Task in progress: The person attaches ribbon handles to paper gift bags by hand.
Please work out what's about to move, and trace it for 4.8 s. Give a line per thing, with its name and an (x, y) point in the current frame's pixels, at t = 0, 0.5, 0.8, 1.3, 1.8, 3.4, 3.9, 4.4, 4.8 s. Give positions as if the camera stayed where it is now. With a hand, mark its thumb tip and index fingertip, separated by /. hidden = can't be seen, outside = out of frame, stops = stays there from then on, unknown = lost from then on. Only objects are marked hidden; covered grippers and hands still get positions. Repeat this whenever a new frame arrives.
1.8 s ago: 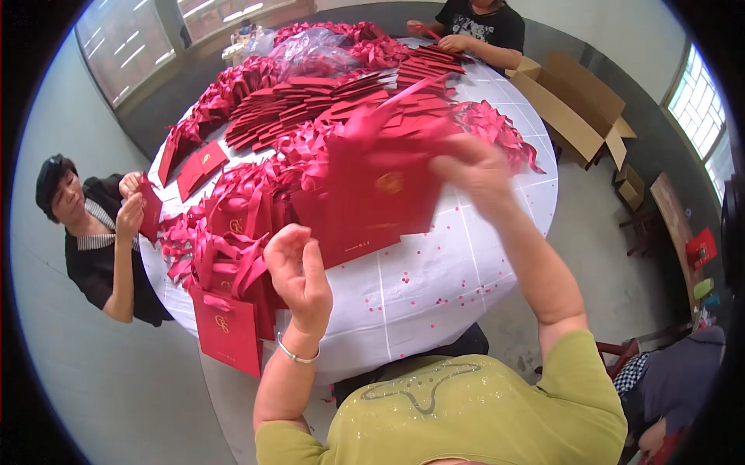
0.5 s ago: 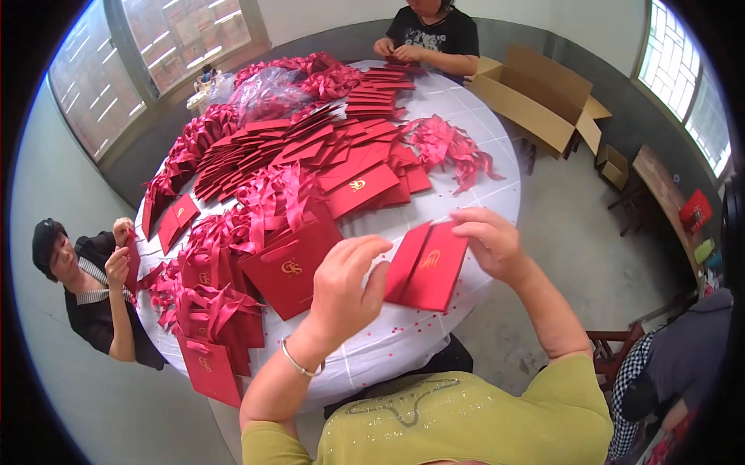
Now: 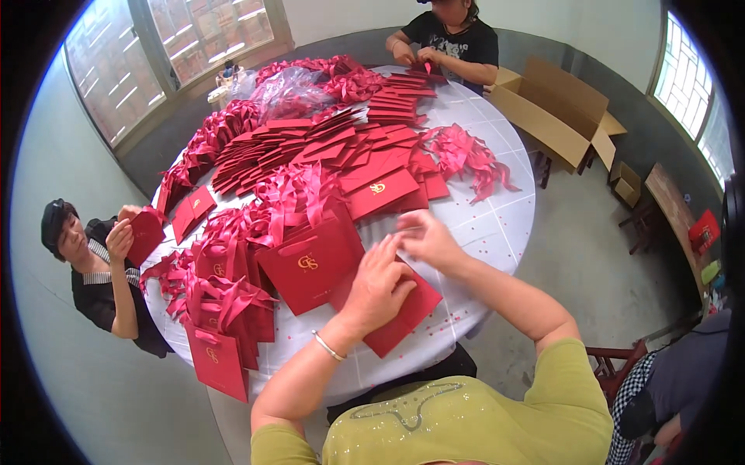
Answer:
red gift bag with gold logo: (393, 307) (393, 322) (400, 333) (398, 334) (403, 320) (395, 332) (397, 333) stops
bunch of flat red gift bags: (382, 192) (380, 187) (425, 174) (454, 233) (422, 231) stops
flat red gift bag with gold logo: (382, 192) (381, 185) (430, 170) (458, 217) (420, 218) stops
left hand: (411, 287)/(407, 267) (420, 297)/(412, 281) (421, 303)/(408, 290) (411, 304)/(389, 298) (407, 287)/(385, 288) (397, 301)/(400, 301) (394, 296)/(405, 296) (394, 297)/(405, 296) (400, 298)/(407, 299)
right hand: (397, 239)/(398, 223) (388, 177)/(397, 182) (442, 161)/(444, 158) (471, 195)/(456, 183) (427, 242)/(424, 222) (428, 295)/(426, 290) (426, 294)/(425, 284) (415, 300)/(413, 292) (413, 305)/(410, 299)

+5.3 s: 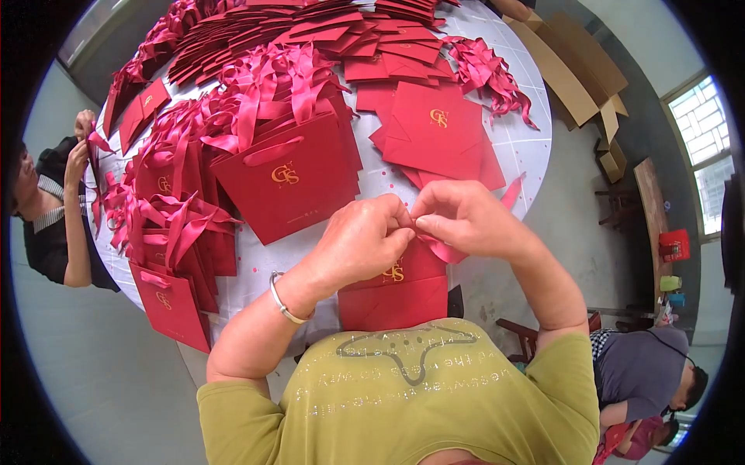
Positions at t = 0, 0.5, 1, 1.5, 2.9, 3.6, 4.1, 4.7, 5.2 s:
pink satin ribbon: (456, 251) (480, 243) (434, 250) (464, 224) (477, 221) (398, 209) (400, 215) (441, 229) (397, 205)
left hand: (404, 234)/(401, 230) (413, 249)/(406, 239) (411, 245)/(402, 235) (394, 223)/(389, 219) (375, 247)/(390, 229) (360, 250)/(384, 242) (361, 251)/(373, 252) (369, 248)/(377, 248) (369, 256)/(375, 250)
right hand: (421, 226)/(419, 225) (414, 232)/(407, 223) (439, 227)/(439, 194) (521, 230)/(523, 219) (552, 192)/(579, 148) (395, 251)/(388, 242) (399, 248)/(398, 240) (391, 257)/(390, 255) (382, 252)/(385, 242)

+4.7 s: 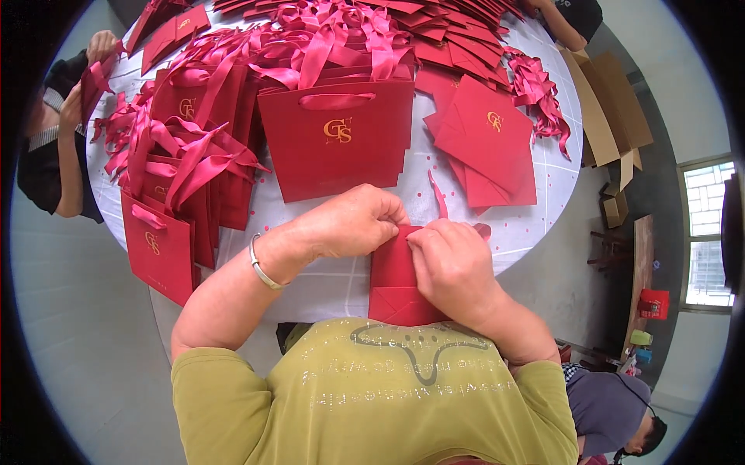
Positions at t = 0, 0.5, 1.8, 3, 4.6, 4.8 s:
red gift bag with gold logo: (418, 276) (420, 277) (420, 280) (433, 289) (423, 292) (424, 292)
pink satin ribbon: (477, 230) (439, 195) (437, 242) (423, 301) (427, 264) (428, 264)
left hand: (395, 231)/(403, 233) (394, 240)/(400, 235) (405, 240)/(402, 229) (402, 256)/(405, 257) (401, 270)/(406, 241) (399, 271)/(407, 244)
right hand: (418, 246)/(419, 244) (412, 239)/(417, 229) (462, 275)/(481, 256) (412, 255)/(423, 259) (464, 177)/(467, 181) (460, 178)/(460, 169)

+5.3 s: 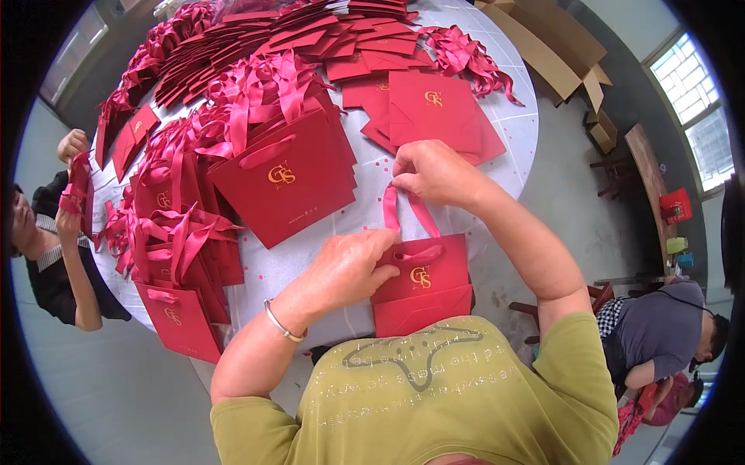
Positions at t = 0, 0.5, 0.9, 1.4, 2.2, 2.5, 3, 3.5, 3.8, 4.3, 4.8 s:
red gift bag with gold logo: (420, 286) (424, 283) (431, 240) (415, 232) (402, 254) (406, 255) (408, 263) (404, 263) (404, 264) stops
pink satin ribbon: (420, 255) (423, 246) (407, 198) (399, 156) (371, 177) (376, 176) (381, 182) stops
pink satin ribbon: hidden hidden hidden hidden (484, 85) (487, 84) (487, 115) (491, 183) (491, 182) (489, 184) (493, 179)
left hand: (392, 273)/(395, 243) (393, 265)/(397, 241) (385, 223)/(384, 208) (342, 187)/(345, 188) (381, 241)/(381, 221) (384, 240)/(385, 218) (401, 226)/(395, 209) (394, 221)/(396, 223) (396, 226)/(403, 224) (400, 225)/(408, 221) (406, 228)/(413, 227)
right hand: (398, 177)/(400, 168) (407, 154)/(411, 152) (490, 260)/(482, 234) (427, 293)/(409, 279) (491, 96)/(481, 89) (483, 97)/(482, 93) (482, 151)/(483, 144) (428, 222)/(435, 214) (431, 221)/(437, 212) (424, 222)/(428, 217) (423, 214)/(426, 204)

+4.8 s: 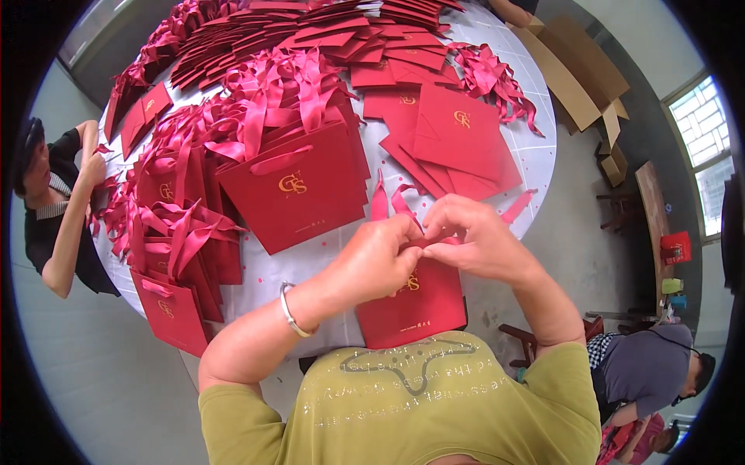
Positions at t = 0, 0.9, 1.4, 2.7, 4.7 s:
red gift bag with gold logo: (410, 291) (412, 302) (412, 307) (409, 302) (415, 295)
pink satin ribbon: (506, 216) (468, 273) (457, 268) (465, 298) (437, 299)
left hand: (411, 252)/(418, 251) (433, 268)/(420, 256) (430, 263)/(420, 256) (419, 250)/(412, 248) (374, 252)/(382, 252)
right hand: (432, 241)/(436, 232) (433, 259)/(425, 252) (420, 177)/(420, 168) (493, 319)/(527, 312) (414, 257)/(404, 248)

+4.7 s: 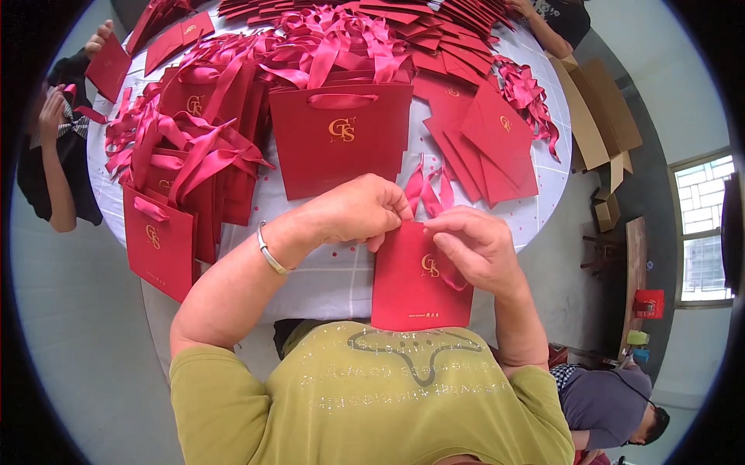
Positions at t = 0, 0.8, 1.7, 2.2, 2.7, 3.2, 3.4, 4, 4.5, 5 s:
red gift bag with gold logo: (424, 276) (421, 277) (438, 281) (450, 292) (456, 292) (440, 282) (456, 238) (364, 149) stops
pink satin ribbon: (420, 189) (421, 190) (417, 186) (427, 200) (436, 212) (427, 207) hidden hidden hidden hidden
pink satin ribbon: (453, 280) (447, 260) (462, 279) (459, 295) (456, 254) (453, 244) (473, 198) (362, 109) stops
flat red gift bag with gold logo: (498, 133) (498, 133) (498, 133) (498, 133) (498, 133) (498, 133) (498, 133) (498, 133) (497, 137) (428, 234)
left hand: (392, 223)/(400, 226) (401, 228)/(402, 229) (396, 248)/(402, 225) (403, 260)/(406, 258) (398, 256)/(403, 246) (396, 240)/(397, 227) (398, 178)/(403, 171) (381, 169)/(389, 162) (416, 236)/(429, 234) (407, 194)/(415, 172)
right hand: (438, 235)/(432, 223) (425, 245)/(427, 241) (428, 217)/(419, 211) (400, 243)/(383, 231) (423, 150)/(430, 139) (451, 241)/(454, 239) (477, 214)/(479, 196) (392, 130)/(413, 93) (475, 152)/(505, 125) (409, 293)/(416, 248)

